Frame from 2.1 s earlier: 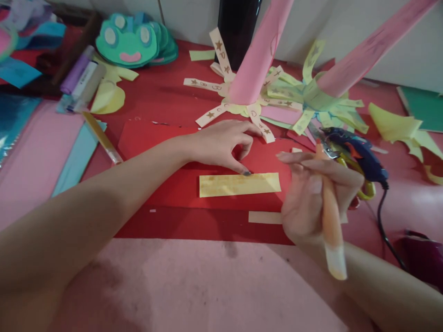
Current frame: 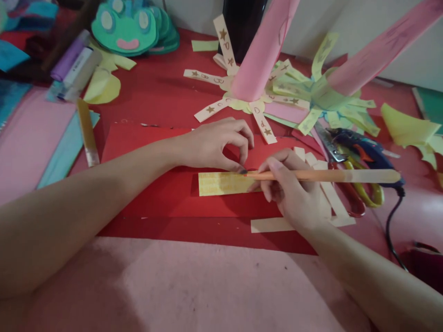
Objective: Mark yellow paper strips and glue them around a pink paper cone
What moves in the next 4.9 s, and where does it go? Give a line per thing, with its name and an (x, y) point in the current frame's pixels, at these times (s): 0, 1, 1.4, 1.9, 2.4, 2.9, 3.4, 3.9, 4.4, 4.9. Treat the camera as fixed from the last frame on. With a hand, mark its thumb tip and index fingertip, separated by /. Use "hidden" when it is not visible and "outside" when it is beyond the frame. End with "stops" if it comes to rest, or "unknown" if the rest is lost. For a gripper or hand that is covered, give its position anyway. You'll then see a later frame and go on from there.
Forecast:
orange pen: (317, 175) (313, 193) (313, 194) (313, 195) (315, 196) (317, 199) (317, 194) (322, 193) (322, 195) (322, 200)
right hand: (271, 160)/(263, 175) (251, 172)/(267, 196) (252, 172)/(267, 195) (251, 175)/(265, 199) (254, 173)/(267, 198) (255, 175)/(267, 199) (256, 174)/(269, 199) (259, 170)/(271, 194) (260, 170)/(267, 194) (259, 173)/(268, 198)

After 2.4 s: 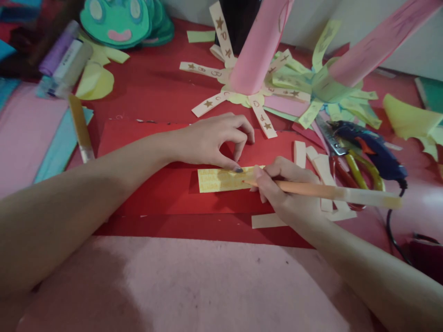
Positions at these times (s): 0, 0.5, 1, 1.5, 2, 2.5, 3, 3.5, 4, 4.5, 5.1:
orange pen: (317, 190) (319, 193) (319, 188) (324, 187) (324, 189) (324, 194) (325, 191) (323, 185) (327, 191) (333, 192) (329, 191)
right hand: (254, 169)/(267, 194) (255, 170)/(267, 194) (257, 169)/(270, 194) (260, 165)/(272, 189) (260, 165)/(268, 190) (260, 168)/(269, 193) (259, 169)/(274, 195) (260, 167)/(274, 193) (261, 168)/(279, 195) (274, 159)/(282, 177) (267, 161)/(267, 178)

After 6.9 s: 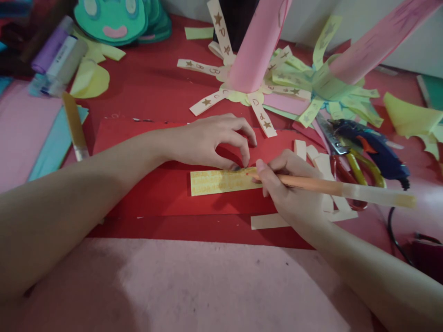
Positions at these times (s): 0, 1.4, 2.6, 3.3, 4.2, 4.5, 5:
orange pen: (325, 186) (330, 184) (329, 189) (343, 180) (336, 183) (345, 200) (330, 184)
right hand: (257, 163)/(269, 185) (262, 162)/(273, 188) (261, 164)/(271, 186) (275, 152)/(284, 177) (277, 154)/(279, 179) (281, 166)/(283, 192) (262, 160)/(277, 182)

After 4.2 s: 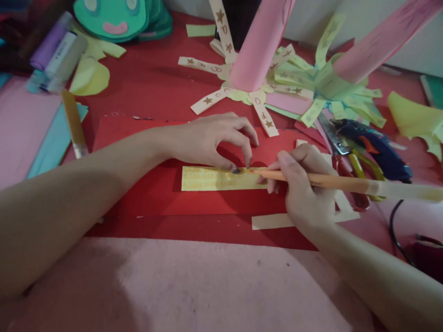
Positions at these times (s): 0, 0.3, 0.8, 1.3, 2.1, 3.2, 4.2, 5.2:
orange pen: (341, 184) (350, 201) (333, 185) (326, 186) (328, 184) (330, 185) (333, 185) (337, 185)
right hand: (279, 153)/(281, 179) (284, 166)/(286, 192) (264, 160)/(279, 182) (259, 163)/(267, 189) (260, 163)/(268, 189) (262, 165)/(272, 190) (264, 164)/(275, 188) (265, 162)/(279, 190)

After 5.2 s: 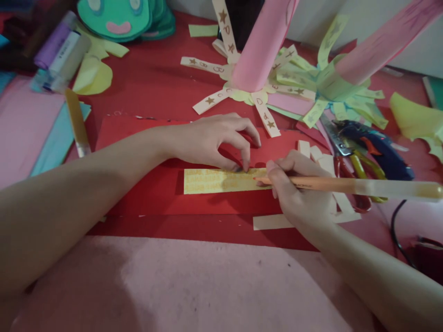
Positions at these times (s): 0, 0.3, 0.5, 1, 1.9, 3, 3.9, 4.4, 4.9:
orange pen: (339, 185) (341, 186) (349, 193) (327, 199) (323, 193) (325, 193) (328, 194) (328, 193) (338, 191)
right hand: (267, 163)/(280, 190) (269, 163)/(282, 190) (276, 163)/(288, 188) (252, 180)/(268, 195) (254, 173)/(267, 193) (254, 175)/(273, 195) (256, 172)/(270, 193) (256, 174)/(271, 195) (263, 168)/(273, 191)

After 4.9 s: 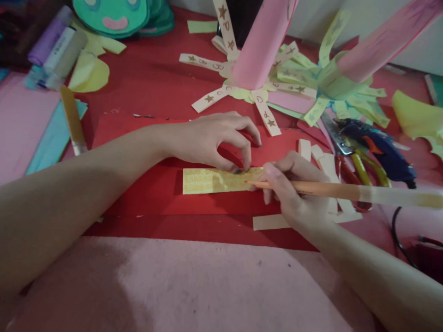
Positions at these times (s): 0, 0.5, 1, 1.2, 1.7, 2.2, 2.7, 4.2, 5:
orange pen: (341, 191) (334, 192) (336, 189) (337, 191) (338, 193) (344, 191) (341, 190) (345, 188) (353, 190)
right hand: (264, 167)/(274, 191) (259, 167)/(268, 195) (260, 169)/(272, 197) (260, 170)/(273, 198) (262, 168)/(272, 198) (266, 167)/(281, 197) (261, 165)/(272, 190) (264, 169)/(283, 195) (278, 159)/(289, 186)

